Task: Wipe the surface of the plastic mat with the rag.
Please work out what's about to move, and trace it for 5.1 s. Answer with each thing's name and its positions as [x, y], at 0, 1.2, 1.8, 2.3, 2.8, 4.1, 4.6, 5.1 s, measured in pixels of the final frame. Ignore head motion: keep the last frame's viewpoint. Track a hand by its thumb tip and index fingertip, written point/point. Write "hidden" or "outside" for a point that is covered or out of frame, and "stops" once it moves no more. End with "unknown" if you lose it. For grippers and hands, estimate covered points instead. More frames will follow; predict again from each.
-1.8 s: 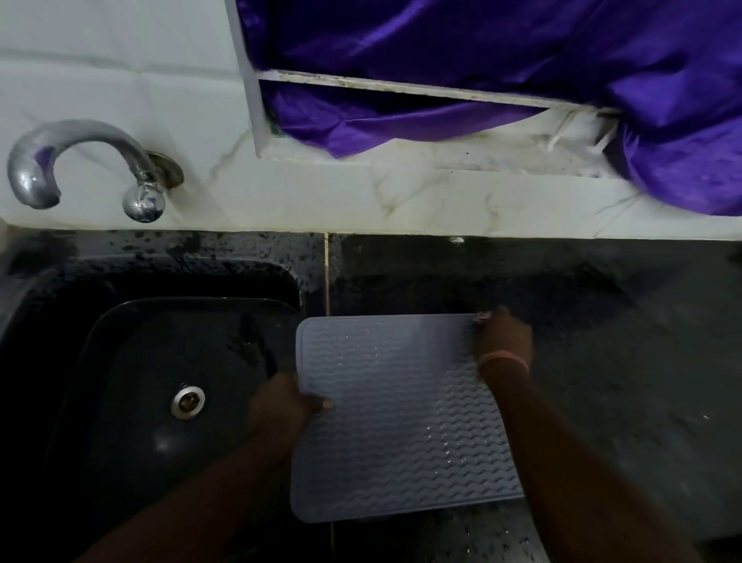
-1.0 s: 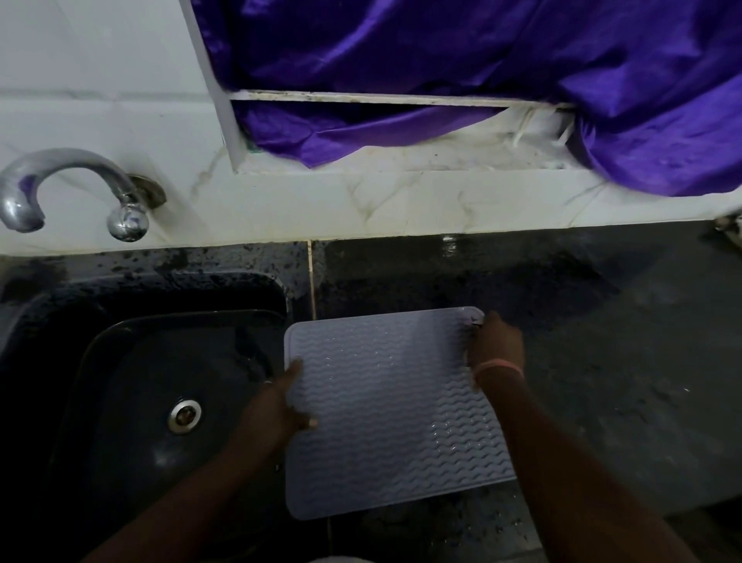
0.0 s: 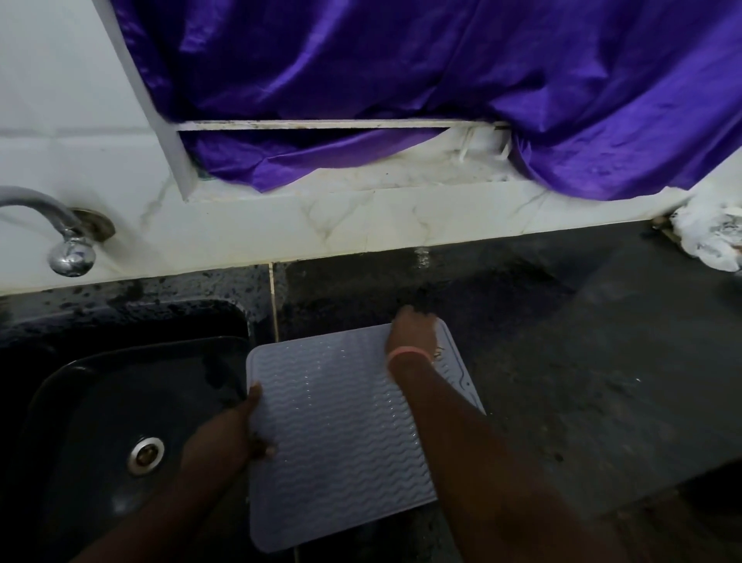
checkered cloth rag: [437, 348] [440, 343] [284, 397] [417, 362] [264, 399] [265, 454] [452, 398] [311, 460]
left hand: [276, 444]/[250, 378] [274, 449]/[250, 381] [275, 445]/[252, 378] [277, 456]/[251, 387] [261, 448]/[257, 422] [257, 470]/[257, 403] [267, 471]/[257, 402] [272, 481]/[257, 404]
right hand: [404, 327]/[406, 320] [449, 348]/[449, 346] [295, 402]/[291, 392] [421, 364]/[427, 359] [271, 406]/[271, 395] [270, 454]/[276, 433] [459, 401]/[462, 394] [286, 466]/[310, 432]

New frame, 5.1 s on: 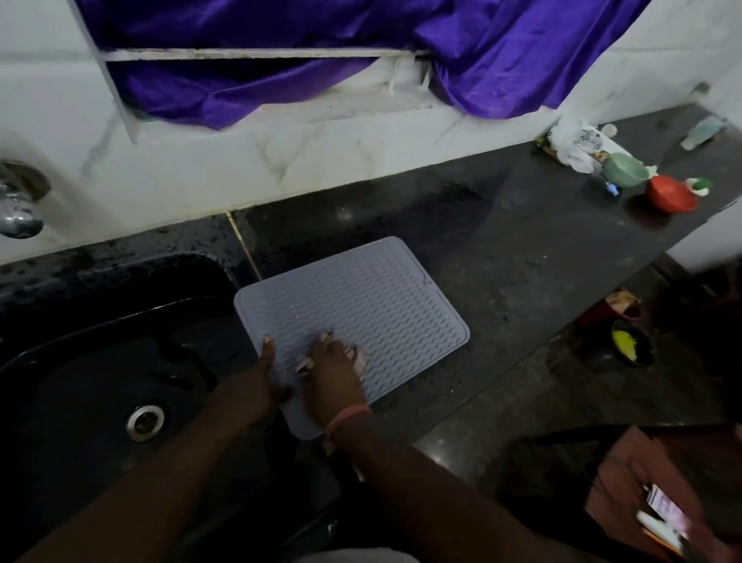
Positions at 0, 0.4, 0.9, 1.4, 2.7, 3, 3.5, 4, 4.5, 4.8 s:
checkered cloth rag: [330, 358] [396, 324] [420, 294] [294, 404] [370, 348] [352, 358] [408, 336] [454, 319] [340, 375] [432, 347]
left hand: [301, 383]/[267, 329] [299, 384]/[265, 330] [292, 388]/[261, 335] [311, 363]/[270, 337] [297, 385]/[263, 332] stops
right hand: [312, 366]/[322, 339] [413, 301]/[416, 300] [429, 296]/[426, 290] [302, 400]/[306, 394] [372, 353]/[370, 349] [359, 357]/[357, 359] [365, 373]/[362, 368] [462, 313]/[460, 314] [345, 374]/[343, 375] [442, 318]/[442, 317]

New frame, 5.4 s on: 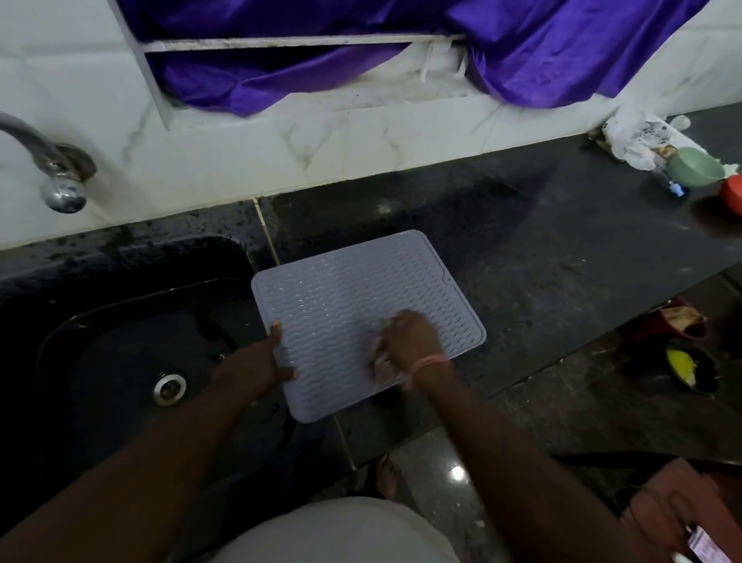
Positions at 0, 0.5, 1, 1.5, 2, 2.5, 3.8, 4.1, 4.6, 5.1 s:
checkered cloth rag: [384, 362] [303, 381] [424, 353] [354, 393] [273, 440] [330, 399] hidden [298, 389] [408, 356] [388, 337]
left hand: [300, 371]/[275, 316] [297, 360]/[275, 315] [298, 373]/[272, 316] [288, 353]/[276, 320] [287, 338]/[276, 323] [280, 327]/[279, 337] [285, 323]/[279, 337] [289, 313]/[281, 353] [297, 381]/[274, 314] [267, 336]/[275, 328]
right hand: [389, 327]/[390, 335] [308, 379]/[309, 374] [438, 328]/[444, 323] [358, 359]/[359, 369] [275, 418]/[281, 421] [332, 383]/[336, 384] [397, 307]/[398, 307] [302, 367]/[297, 362] [410, 329]/[412, 326] [388, 321]/[385, 326]

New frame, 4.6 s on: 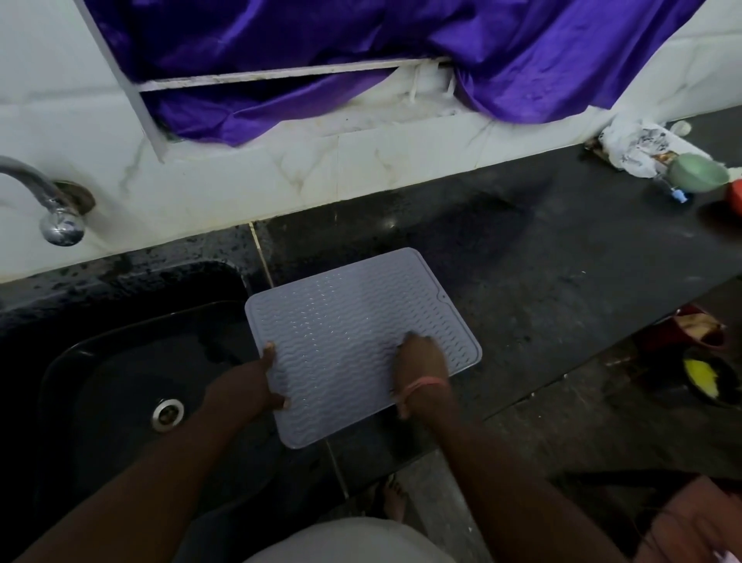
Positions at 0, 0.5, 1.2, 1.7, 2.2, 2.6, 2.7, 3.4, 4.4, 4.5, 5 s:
checkered cloth rag: [401, 377] [379, 358] [286, 374] [334, 316] [372, 269] [363, 285] [321, 303] [327, 308] [414, 261] [414, 254] [405, 255]
left hand: [289, 406]/[266, 337] [258, 361]/[267, 352] [244, 336]/[267, 339] [245, 324]/[261, 326] [228, 314]/[250, 325] [220, 304]/[252, 310] [211, 301]/[254, 309] [312, 292]/[325, 297] [314, 315]/[292, 294] [312, 325]/[288, 297] [312, 327]/[270, 298]
right hand: [402, 350]/[405, 346] [379, 342]/[377, 347] [289, 353]/[285, 348] [367, 289]/[369, 291] [379, 254]/[379, 262] [329, 274]/[330, 279] [279, 293]/[281, 296] [332, 298]/[327, 283] [407, 255]/[414, 257] [412, 254]/[415, 250] [406, 257]/[408, 258]

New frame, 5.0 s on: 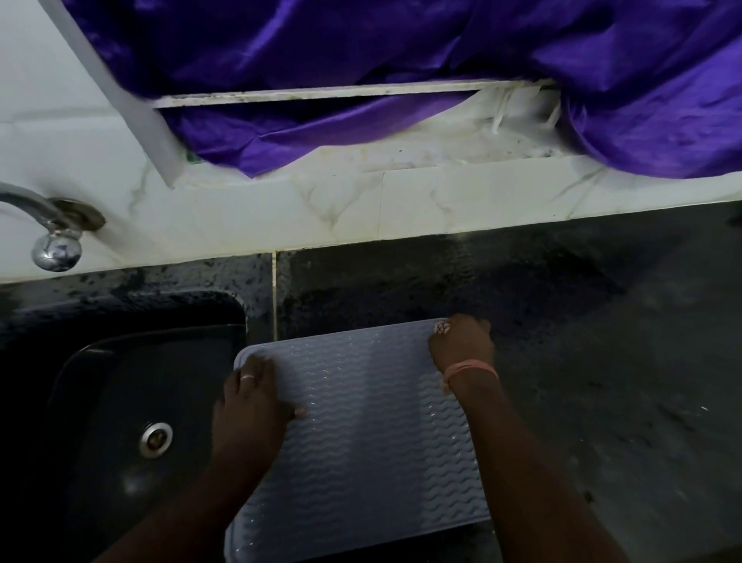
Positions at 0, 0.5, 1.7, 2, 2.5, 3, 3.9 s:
checkered cloth rag: [442, 332] [403, 355] [259, 357] [437, 344] [436, 354] [343, 361] [271, 356]
left hand: [302, 406]/[265, 357] [303, 405]/[231, 358] [291, 408]/[246, 374] [303, 409]/[243, 369] [305, 407]/[231, 367] [300, 406]/[232, 370] [305, 400]/[256, 380]
right hand: [443, 336]/[446, 335] [395, 332]/[407, 338] [242, 342]/[249, 348] [429, 324]/[431, 334] [430, 333]/[439, 340] [335, 340]/[345, 347] [259, 341]/[261, 354]

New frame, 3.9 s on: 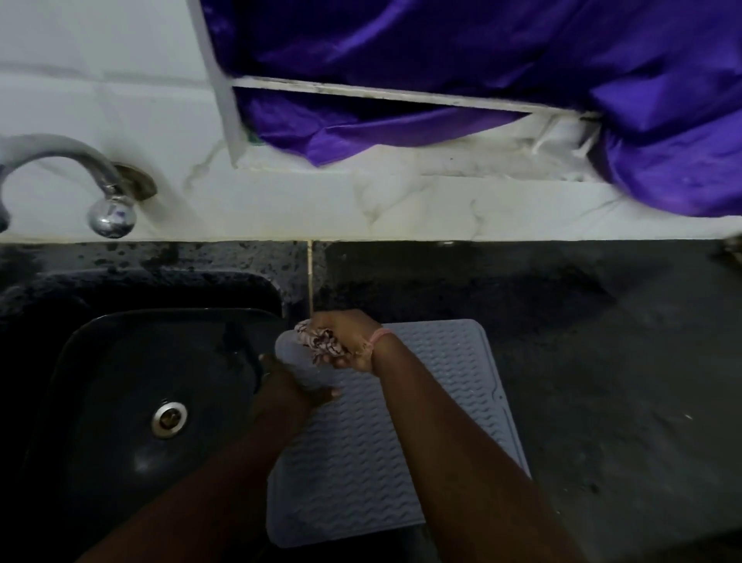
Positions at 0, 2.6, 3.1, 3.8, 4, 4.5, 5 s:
checkered cloth rag: [320, 341] [329, 354] [485, 365] [464, 358] [446, 359] [412, 363] [381, 370]
left hand: [357, 386]/[294, 365] [338, 393]/[316, 373] [348, 390]/[272, 357] [343, 390]/[282, 360] [339, 389]/[288, 368] [329, 387]/[266, 363] [305, 416]/[301, 385]
right hand: [311, 326]/[308, 339] [315, 329]/[313, 343] [483, 344]/[482, 354] [461, 330]/[479, 337] [442, 333]/[456, 344] [407, 335]/[415, 351] [376, 340]/[383, 356]

